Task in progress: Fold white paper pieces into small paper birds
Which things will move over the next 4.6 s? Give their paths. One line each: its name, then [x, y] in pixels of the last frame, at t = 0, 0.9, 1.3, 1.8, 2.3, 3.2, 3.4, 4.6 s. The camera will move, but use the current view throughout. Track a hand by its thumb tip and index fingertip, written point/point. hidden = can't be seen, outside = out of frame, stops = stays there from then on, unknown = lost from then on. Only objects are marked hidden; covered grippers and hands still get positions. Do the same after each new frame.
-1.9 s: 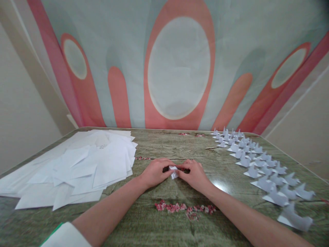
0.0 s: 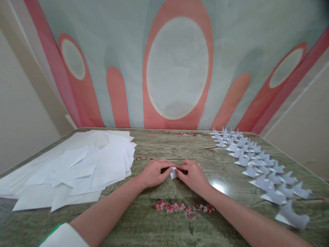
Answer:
left hand: [173, 170]/[179, 168] [175, 171]/[179, 171] [175, 173]/[178, 172] [176, 173]/[177, 170] [176, 172]/[176, 170] [178, 175]/[178, 172] [178, 173]/[178, 172] [176, 173]/[175, 175]

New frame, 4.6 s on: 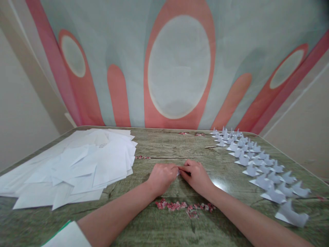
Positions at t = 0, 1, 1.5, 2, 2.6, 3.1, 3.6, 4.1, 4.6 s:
left hand: [178, 172]/[177, 174] [171, 172]/[179, 174] [171, 171]/[180, 172] [170, 172]/[180, 173] [169, 172]/[179, 172] [171, 171]/[180, 170] [170, 171]/[179, 169] [172, 171]/[178, 169] [172, 169]/[177, 167]
right hand: [181, 171]/[177, 170] [183, 175]/[180, 174] [184, 177]/[177, 175] [181, 182]/[175, 184] [187, 172]/[179, 169] [181, 172]/[177, 170] [180, 170]/[177, 169] stops

